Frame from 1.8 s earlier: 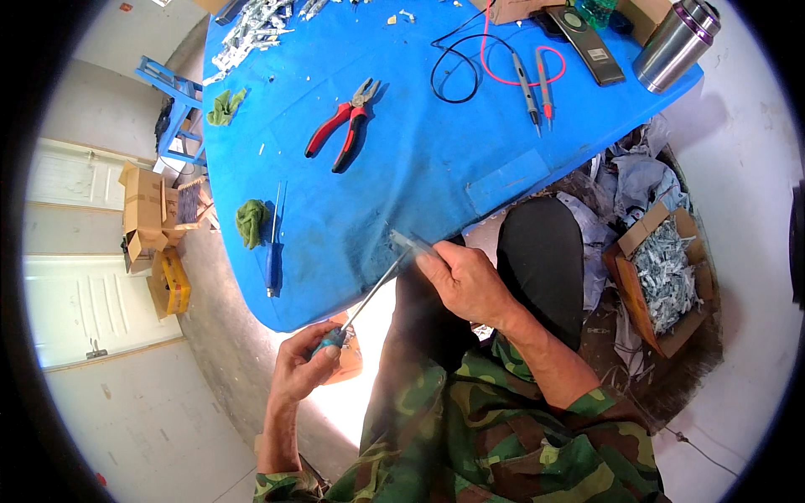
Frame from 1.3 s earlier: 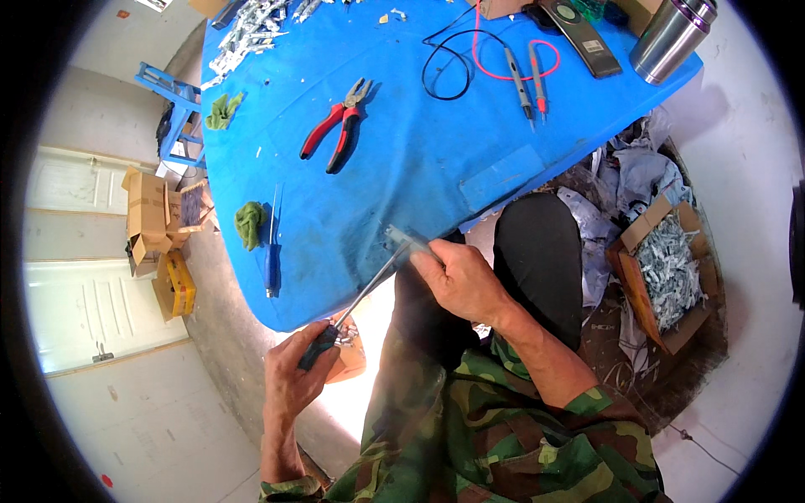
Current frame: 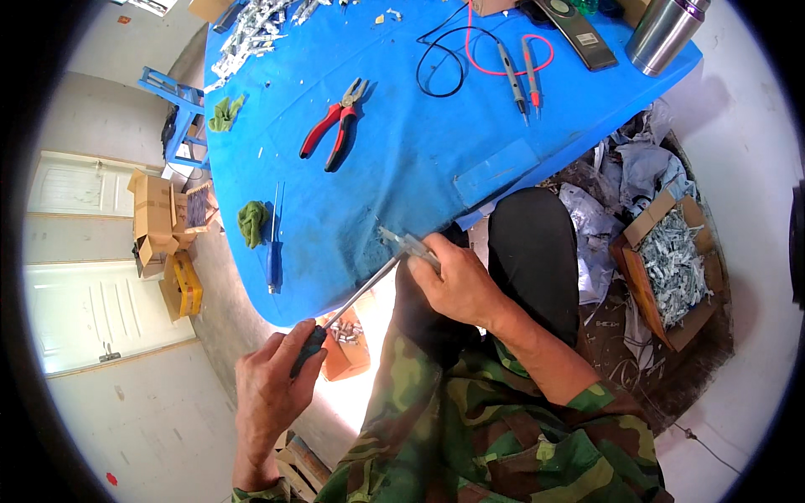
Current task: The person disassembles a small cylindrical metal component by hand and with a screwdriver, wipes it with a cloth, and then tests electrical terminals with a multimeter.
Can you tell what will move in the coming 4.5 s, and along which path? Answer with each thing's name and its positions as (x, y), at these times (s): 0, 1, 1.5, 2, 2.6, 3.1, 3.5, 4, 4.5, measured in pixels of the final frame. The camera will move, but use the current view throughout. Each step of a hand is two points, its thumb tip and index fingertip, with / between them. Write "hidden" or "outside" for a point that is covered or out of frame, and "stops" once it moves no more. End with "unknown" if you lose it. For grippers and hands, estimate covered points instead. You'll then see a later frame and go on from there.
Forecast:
teal-handled screwdriver: (335, 317) (331, 313) (330, 312) (332, 310) (334, 309) (347, 301) (346, 304) (350, 305) (382, 297)
left hand: (320, 355)/(310, 324) (318, 347)/(312, 317) (313, 348)/(307, 316) (316, 343)/(314, 312) (314, 342)/(312, 311) (337, 331)/(333, 307) (336, 335)/(329, 309) (333, 338)/(328, 312) (376, 325)/(368, 305)
right hand: (413, 258)/(424, 261) (411, 263)/(429, 262) (413, 262)/(431, 264) (412, 263)/(432, 264) (415, 261)/(430, 262) (413, 258)/(426, 268) (415, 258)/(429, 266) (416, 262)/(429, 265) (416, 261)/(428, 279)

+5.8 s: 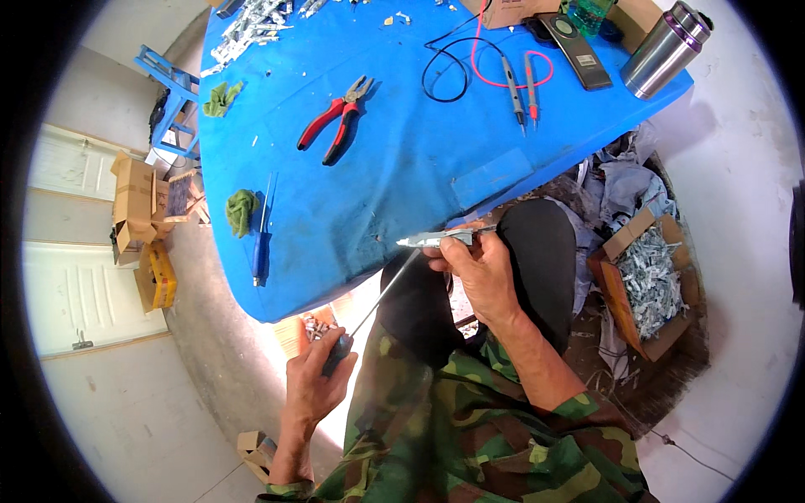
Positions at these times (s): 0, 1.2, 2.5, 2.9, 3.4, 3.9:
teal-handled screwdriver: (362, 322) (367, 315) (347, 320) (356, 315) (369, 310) (373, 310)
left hand: (348, 357)/(339, 329) (356, 357)/(349, 327) (331, 360)/(323, 328) (345, 356)/(335, 323) stops
right hand: (446, 240)/(446, 235) (432, 239)/(430, 235) (435, 239)/(436, 232) (435, 239)/(434, 233) (440, 232)/(429, 239) (438, 235)/(431, 248)

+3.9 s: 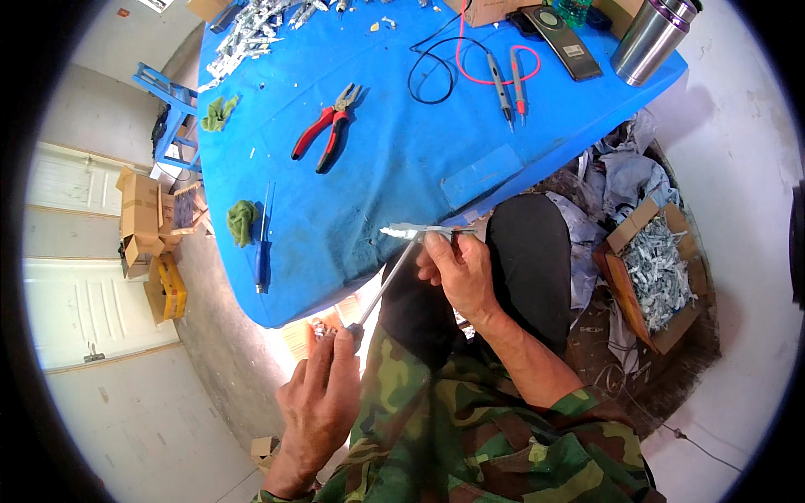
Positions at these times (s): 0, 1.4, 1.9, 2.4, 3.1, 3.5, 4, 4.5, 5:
teal-handled screwdriver: (369, 312) (319, 232) (361, 292) (363, 299) (350, 274) (346, 258) (270, 240) (278, 226) (284, 239)
small silver metal component: (425, 231) (415, 236) (434, 226) (436, 227) (440, 225) (442, 224) (447, 230) stops
left hand: (345, 361)/(343, 331) (275, 247)/(281, 214) (337, 336)/(329, 309) (343, 336)/(333, 312) (318, 298)/(317, 277) (316, 274)/(315, 263) (267, 274)/(263, 263) (295, 231)/(277, 216) (332, 142)/(318, 146)
right hand: (430, 236)/(425, 250) (419, 253)/(421, 240) (445, 222)/(442, 229) (448, 222)/(440, 224) (448, 225)/(441, 230) (450, 222)/(443, 226) (458, 222)/(452, 220) (452, 228)/(450, 221) (458, 220)/(450, 211)

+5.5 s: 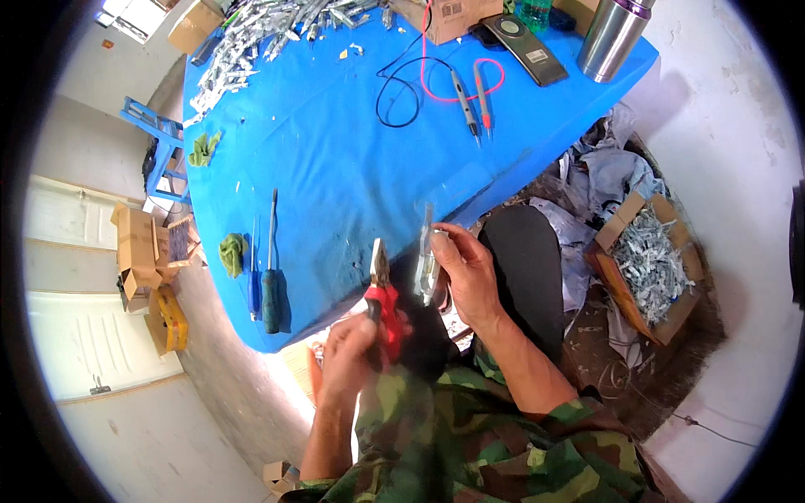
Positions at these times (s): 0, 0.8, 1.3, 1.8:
small silver metal component: (426, 258) (430, 279) (429, 277) (424, 266)
red and black pliers: (382, 306) (393, 330) (400, 335) (394, 323)
left hand: (368, 321)/(391, 320) (398, 362)/(410, 350) (409, 361)/(416, 351) (398, 352)/(400, 326)
right hand: (436, 238)/(427, 230) (426, 254)/(423, 251) (424, 257)/(423, 253) (416, 270)/(425, 257)

